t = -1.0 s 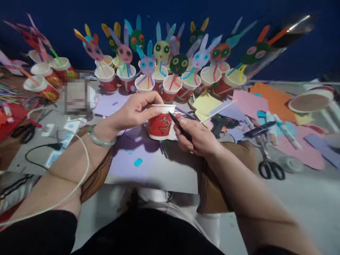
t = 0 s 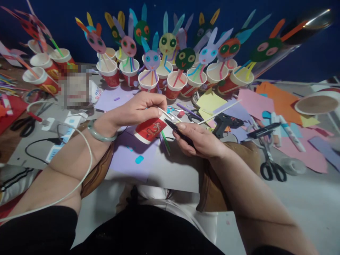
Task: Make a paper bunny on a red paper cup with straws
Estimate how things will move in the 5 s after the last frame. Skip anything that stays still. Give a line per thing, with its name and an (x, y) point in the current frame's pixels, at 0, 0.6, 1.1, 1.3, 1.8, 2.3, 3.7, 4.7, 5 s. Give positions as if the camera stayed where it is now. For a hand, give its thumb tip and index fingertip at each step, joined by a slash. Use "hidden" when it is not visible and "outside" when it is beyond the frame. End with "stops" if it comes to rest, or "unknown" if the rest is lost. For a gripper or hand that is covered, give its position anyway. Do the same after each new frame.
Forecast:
red paper cup: (151, 127) (147, 130) (147, 130) (149, 128) (161, 132) (172, 118) (179, 116) (175, 110) (173, 106)
small dark thread snips: (178, 132) (176, 134) (175, 134) (176, 136) (188, 119) (190, 125) (175, 142) (181, 144) (180, 131)
left hand: (162, 113)/(158, 117) (160, 116)/(157, 121) (159, 117)/(157, 121) (161, 114)/(157, 117) (172, 118)/(166, 119) (169, 124)/(167, 121) (177, 128)/(173, 123) (170, 89)/(182, 98) (169, 90)/(173, 98)
right hand: (176, 124)/(177, 139) (173, 126)/(176, 142) (173, 126)/(177, 141) (174, 130)/(177, 145) (175, 125)/(178, 125) (177, 128)/(180, 127) (181, 134)/(173, 131) (183, 134)/(174, 130) (182, 127)/(174, 119)

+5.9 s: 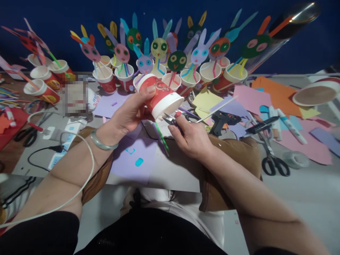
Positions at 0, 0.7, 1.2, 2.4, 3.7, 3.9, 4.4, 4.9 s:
red paper cup: (159, 97) (161, 100) (160, 100) (169, 113) (167, 135) (168, 133) stops
small dark thread snips: (172, 120) (175, 123) (175, 124) (190, 124) (188, 116) (192, 113) (189, 118) (191, 116)
left hand: (155, 87)/(160, 92) (161, 93)/(162, 96) (161, 94)/(162, 96) (162, 92)/(170, 104) (174, 130)/(168, 127) (171, 130)/(166, 124) (172, 131)/(165, 126) (172, 133)/(169, 127)
right hand: (169, 126)/(172, 126) (169, 127)/(176, 132) (169, 127)/(182, 134) (177, 127)/(175, 120) (177, 124)/(181, 127) (179, 120)/(183, 124) (176, 125)/(180, 125) (177, 123)/(180, 123)

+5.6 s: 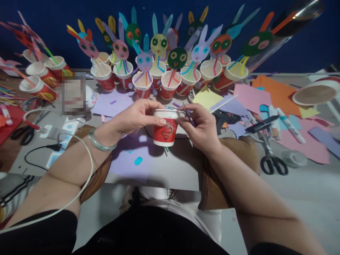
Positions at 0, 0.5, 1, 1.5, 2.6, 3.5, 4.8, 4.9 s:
red paper cup: (165, 127) (162, 123) (160, 121) (159, 121) (163, 123) (164, 123) (160, 130) (158, 131)
small dark thread snips: (188, 115) (180, 120) (174, 121) (172, 122) (175, 123) (177, 122) stops
left hand: (170, 124)/(170, 117) (166, 120)/(159, 119) (165, 120)/(155, 119) (164, 121)/(157, 120) (169, 120)/(158, 120) (169, 121)/(159, 122) (166, 120)/(159, 124) (164, 124)/(156, 126)
right hand: (176, 119)/(179, 114) (172, 125)/(176, 122) (171, 126)/(178, 126) (171, 126)/(178, 128) (171, 126)/(178, 128) (172, 125)/(179, 125) (171, 128)/(183, 125) (171, 128)/(183, 126)

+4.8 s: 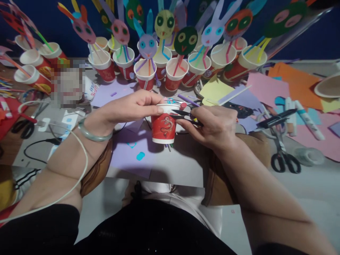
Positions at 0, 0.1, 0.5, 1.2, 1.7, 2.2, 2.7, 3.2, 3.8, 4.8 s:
red paper cup: (164, 125) (163, 126) (158, 131) (158, 133) (155, 137) (150, 143) (145, 148) (143, 151) (165, 130) (179, 118)
small dark thread snips: (184, 115) (184, 116) (181, 120) (181, 122) (178, 126) (176, 132) (173, 137) (170, 142) (192, 121) (190, 122)
left hand: (171, 114)/(164, 118) (170, 117)/(160, 119) (166, 125)/(157, 122) (169, 125)/(157, 125) (167, 128)/(156, 131) (163, 132)/(153, 126) (164, 141)/(146, 131) (161, 137)/(144, 130) (177, 120)/(162, 122) (187, 115)/(174, 122)
right hand: (176, 122)/(189, 119) (176, 123)/(189, 120) (174, 128)/(187, 124) (172, 128)/(191, 127) (170, 133)/(190, 131) (168, 138)/(190, 135) (167, 141)/(185, 137) (166, 149)/(182, 143) (173, 126)/(185, 125) (184, 124)/(182, 118)

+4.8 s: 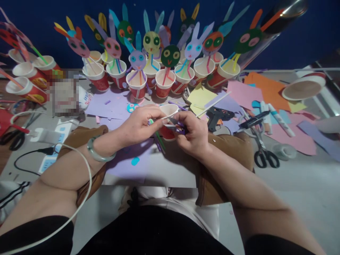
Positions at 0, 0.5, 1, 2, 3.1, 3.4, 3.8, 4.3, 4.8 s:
red paper cup: (168, 123) (166, 121) (165, 124) (163, 102) (162, 107) (164, 109) (154, 118) (150, 125) (148, 128)
small dark thread snips: (178, 126) (190, 127) (182, 123) (174, 115) (173, 116) (174, 115) (175, 114) (169, 118) (168, 120)
left hand: (174, 120)/(165, 126) (170, 109)/(165, 113) (174, 115)/(166, 118) (162, 105)/(156, 105) (158, 107)/(156, 107) (163, 105)/(156, 106) (158, 104)/(154, 105) (155, 109)/(155, 111) (156, 110)/(154, 114)
right hand: (173, 128)/(171, 123) (174, 122)/(176, 117) (170, 123)/(172, 121) (168, 119)/(171, 117) (169, 118)/(172, 121) (171, 117)/(172, 121) (171, 118)/(176, 118) (167, 122)/(173, 122) (165, 124)/(174, 125)

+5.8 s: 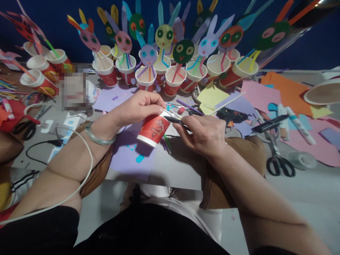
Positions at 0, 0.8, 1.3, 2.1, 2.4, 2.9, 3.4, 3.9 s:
red paper cup: (154, 129) (151, 132) (148, 136) (145, 141) (158, 134) (171, 128) (174, 113) (178, 104)
small dark thread snips: (177, 122) (176, 124) (176, 127) (174, 133) (198, 121) (197, 108) (209, 98) (213, 105)
left hand: (164, 110)/(162, 113) (164, 115)/(163, 118) (164, 119)/(161, 122) (164, 126)/(161, 129) (170, 116)/(164, 117) (177, 112)/(168, 113) (170, 92)/(168, 91) (183, 129)/(174, 89)
right hand: (174, 125)/(183, 127) (172, 127)/(183, 129) (172, 130)/(182, 132) (170, 137)/(182, 137) (184, 126)/(189, 125) (184, 112)/(185, 116) (195, 103)/(195, 109) (200, 104)/(200, 108)

